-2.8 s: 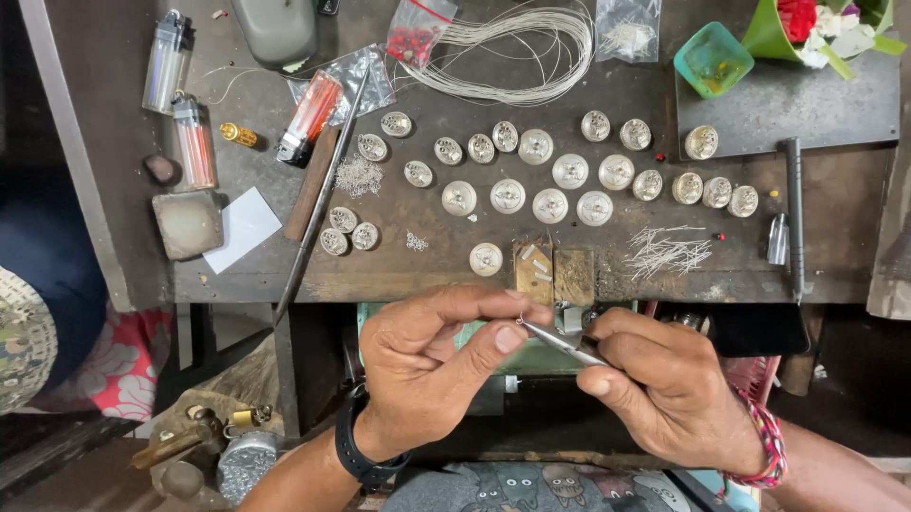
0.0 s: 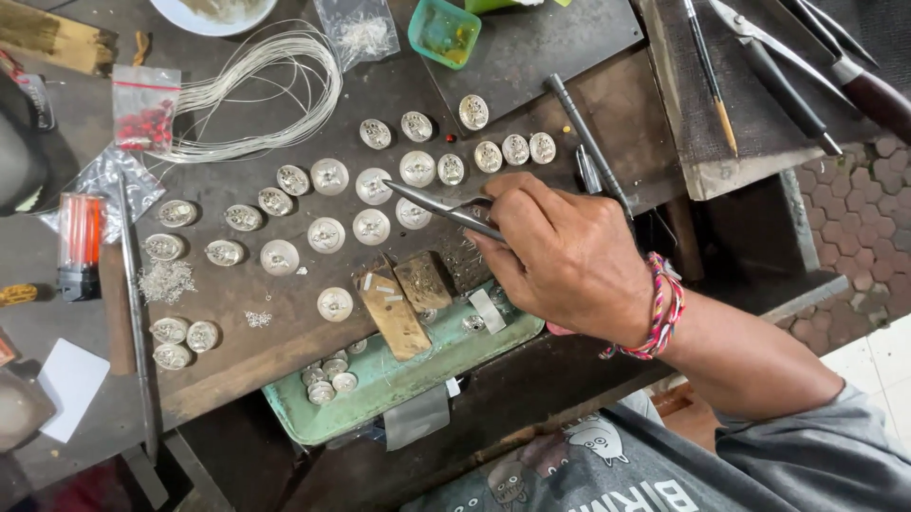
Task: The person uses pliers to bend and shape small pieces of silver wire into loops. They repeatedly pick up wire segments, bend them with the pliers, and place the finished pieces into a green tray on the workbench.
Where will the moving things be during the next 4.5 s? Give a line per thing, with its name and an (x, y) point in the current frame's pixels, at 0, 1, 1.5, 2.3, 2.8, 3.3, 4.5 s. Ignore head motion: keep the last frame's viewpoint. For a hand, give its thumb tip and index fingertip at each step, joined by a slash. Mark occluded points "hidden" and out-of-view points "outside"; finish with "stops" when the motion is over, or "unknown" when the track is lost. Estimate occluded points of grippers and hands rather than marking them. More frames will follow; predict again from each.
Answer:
steel needle-nose pliers: (453, 213) (533, 182) (503, 371) (397, 410) (408, 407) (411, 396) (411, 410)
small silver wire piece: hidden hidden (423, 387) (328, 407) (338, 415) (339, 415) (337, 425)
left hand: outside/(325, 456) (397, 395)/(386, 381) (414, 400)/(425, 377) (284, 437)/(301, 417) (285, 451)/(303, 427) (273, 460)/(297, 437) (282, 461)/(306, 435)
right hand: (478, 228)/(512, 229) (490, 250)/(547, 246) (444, 384)/(486, 363) (409, 424)/(462, 425) (420, 429)/(472, 428) (415, 430)/(447, 390) (412, 445)/(462, 428)

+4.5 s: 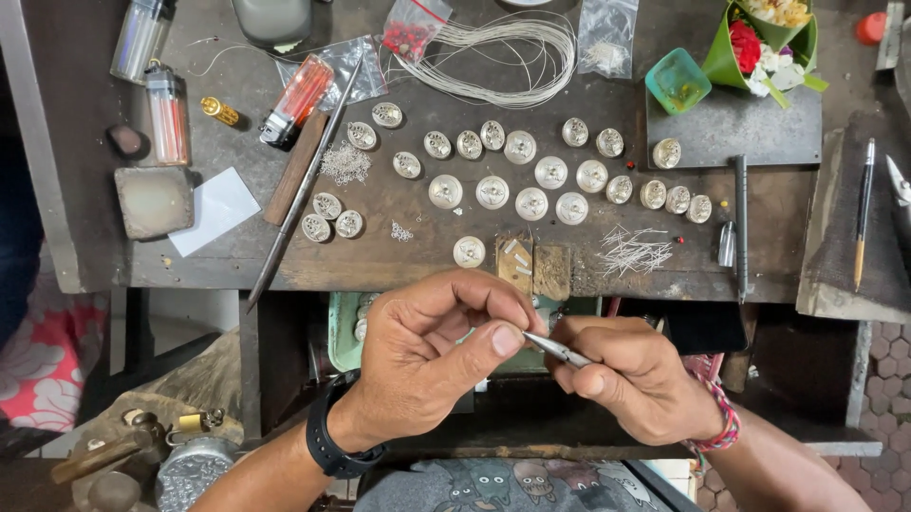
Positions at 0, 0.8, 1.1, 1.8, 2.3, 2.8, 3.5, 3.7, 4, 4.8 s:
steel needle-nose pliers: (568, 354) (560, 330) (565, 342) (575, 347) (570, 334) (571, 338) (594, 336) (595, 336) (587, 335) (571, 337)
small silver wire piece: (524, 333) (518, 312) (523, 321) (533, 324) (529, 319) (528, 319) (541, 320) (541, 318) (534, 316) (525, 311)
left hand: (513, 331)/(523, 323) (507, 317)/(516, 308) (515, 324)/(520, 316) (529, 332)/(545, 315) (529, 331)/(544, 311) (527, 325)/(541, 313) (537, 315)/(558, 308) (536, 321)/(554, 307) (534, 321)/(546, 307) (523, 318)/(536, 302)
right hand: (583, 377)/(594, 391) (561, 352)/(594, 338) (593, 366)/(575, 391) (594, 372)/(608, 382) (577, 360)/(600, 342) (585, 364)/(595, 358) (626, 357)/(647, 360) (625, 358)/(640, 360) (612, 359)/(621, 359) (590, 361)/(601, 367)

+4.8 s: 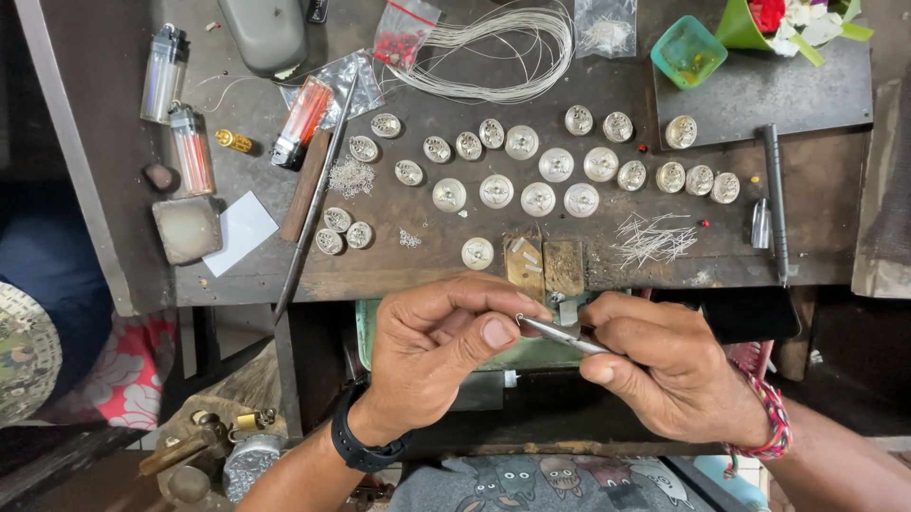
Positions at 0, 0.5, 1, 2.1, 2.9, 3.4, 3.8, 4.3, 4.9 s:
steel needle-nose pliers: (574, 340) (571, 341) (568, 343) (565, 337) (540, 341) (544, 339) (565, 349) (562, 351) (552, 353)
small silver wire piece: (520, 317) (517, 320) (512, 324) (511, 314) (495, 314) (499, 314) (507, 319) (505, 325) (500, 326)
left hand: (509, 327)/(525, 309) (508, 325)/(524, 315) (496, 310)/(525, 312) (494, 309)/(515, 300) (476, 303)/(480, 270) (479, 306)/(483, 274) (487, 324)/(491, 305) (487, 319)/(490, 311) (478, 323)/(481, 315)
right hand: (591, 365)/(609, 369) (589, 369)/(610, 369) (588, 368)/(606, 370) (581, 361)/(604, 364) (565, 367)/(537, 393) (568, 365)/(563, 400) (597, 366)/(621, 399) (592, 366)/(619, 400) (578, 376)/(602, 403)

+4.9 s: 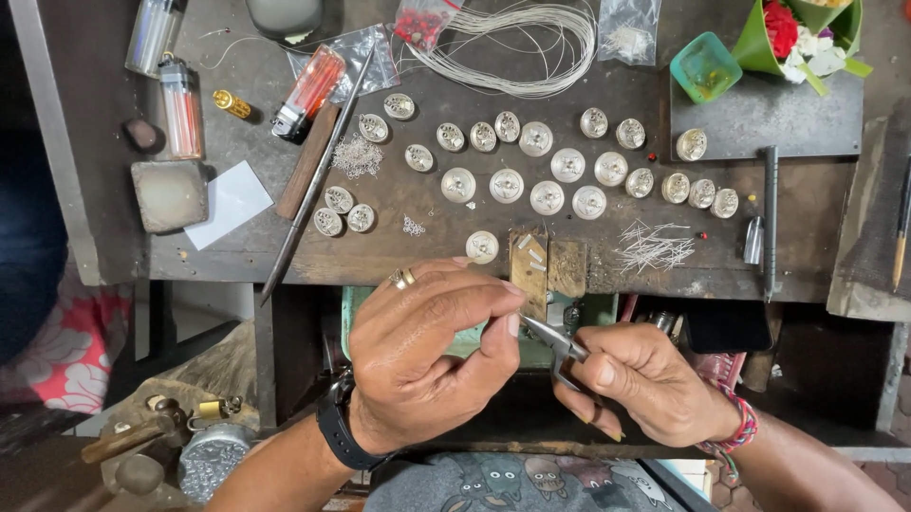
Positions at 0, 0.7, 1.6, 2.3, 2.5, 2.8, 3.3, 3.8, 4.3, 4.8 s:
steel needle-nose pliers: (564, 346) (559, 344) (554, 336) (554, 320) (555, 321) (556, 320) (557, 321) (561, 321) (559, 319) (572, 325)
small silver wire piece: (521, 314) (510, 308) (516, 310) (512, 293) (511, 292) (510, 286) (513, 295) (516, 293) (516, 293) (526, 297)
left hand: (509, 307)/(514, 299) (502, 305)/(521, 300) (507, 298)/(517, 306) (502, 292)/(515, 289) (502, 292)/(515, 289) (499, 286)/(518, 286) (505, 288)/(519, 293) (510, 294)/(515, 293) (510, 293)/(514, 291) (533, 310)/(522, 290)
right hand: (593, 369)/(608, 398) (592, 364)/(610, 397) (581, 359)/(595, 396) (568, 350)/(578, 341) (568, 349)/(579, 342) (572, 349)/(583, 347) (572, 350)/(588, 352) (580, 346)/(588, 352) (575, 349)/(587, 343) (598, 352)/(607, 361)

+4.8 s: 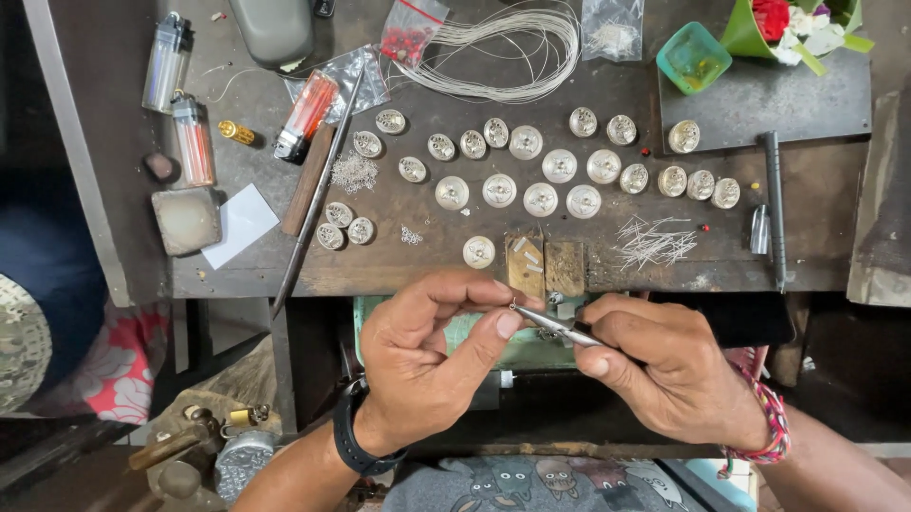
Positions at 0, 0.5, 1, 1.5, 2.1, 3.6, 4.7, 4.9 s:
steel needle-nose pliers: (564, 330) (567, 334) (569, 337) (570, 338) (567, 339) (577, 327) (590, 324) (616, 326)
left hand: (515, 318)/(503, 299) (516, 319)/(509, 308) (519, 323)/(516, 314) (516, 330)/(520, 282) (517, 325)/(513, 309) (373, 224)/(375, 196) (335, 218)/(336, 195) (417, 332)/(395, 246)
right hand: (588, 356)/(602, 364) (594, 361)/(609, 364) (596, 364)/(614, 369) (596, 364)/(619, 371) (592, 367)/(619, 377) (577, 349)/(592, 354) (590, 351)/(618, 356) (619, 360)/(647, 354)

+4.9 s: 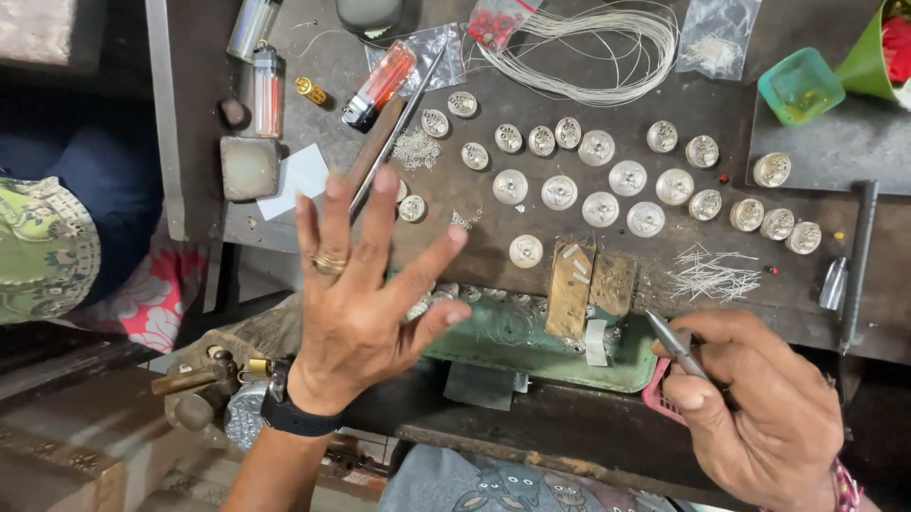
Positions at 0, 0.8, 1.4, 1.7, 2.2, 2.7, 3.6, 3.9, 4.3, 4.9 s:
steel needle-nose pliers: (678, 351) (674, 359) (664, 362) (661, 359) (656, 357) (655, 356) (665, 348) (663, 347) (662, 349) (667, 360)
small pile of silver wire loops: (463, 219) (453, 203) (443, 187) (442, 187) (442, 187) (442, 187) hidden hidden hidden hidden
left hand: (469, 316)/(464, 226) (504, 341)/(503, 231) (438, 221)/(413, 182) (427, 218)/(423, 198) (432, 232)/(423, 214) (438, 223)/(423, 185) (489, 259)/(482, 184) (485, 241)/(461, 173) (466, 230)/(443, 184) (471, 234)/(450, 164)
right hand: (679, 387)/(704, 387) (684, 401)/(705, 402) (674, 402)/(696, 402) (666, 398)/(692, 397) (663, 396)/(687, 391) (667, 391)/(689, 394) (674, 388)/(697, 384) (671, 387)/(693, 385) (674, 389)/(697, 383) (689, 403)/(706, 388)

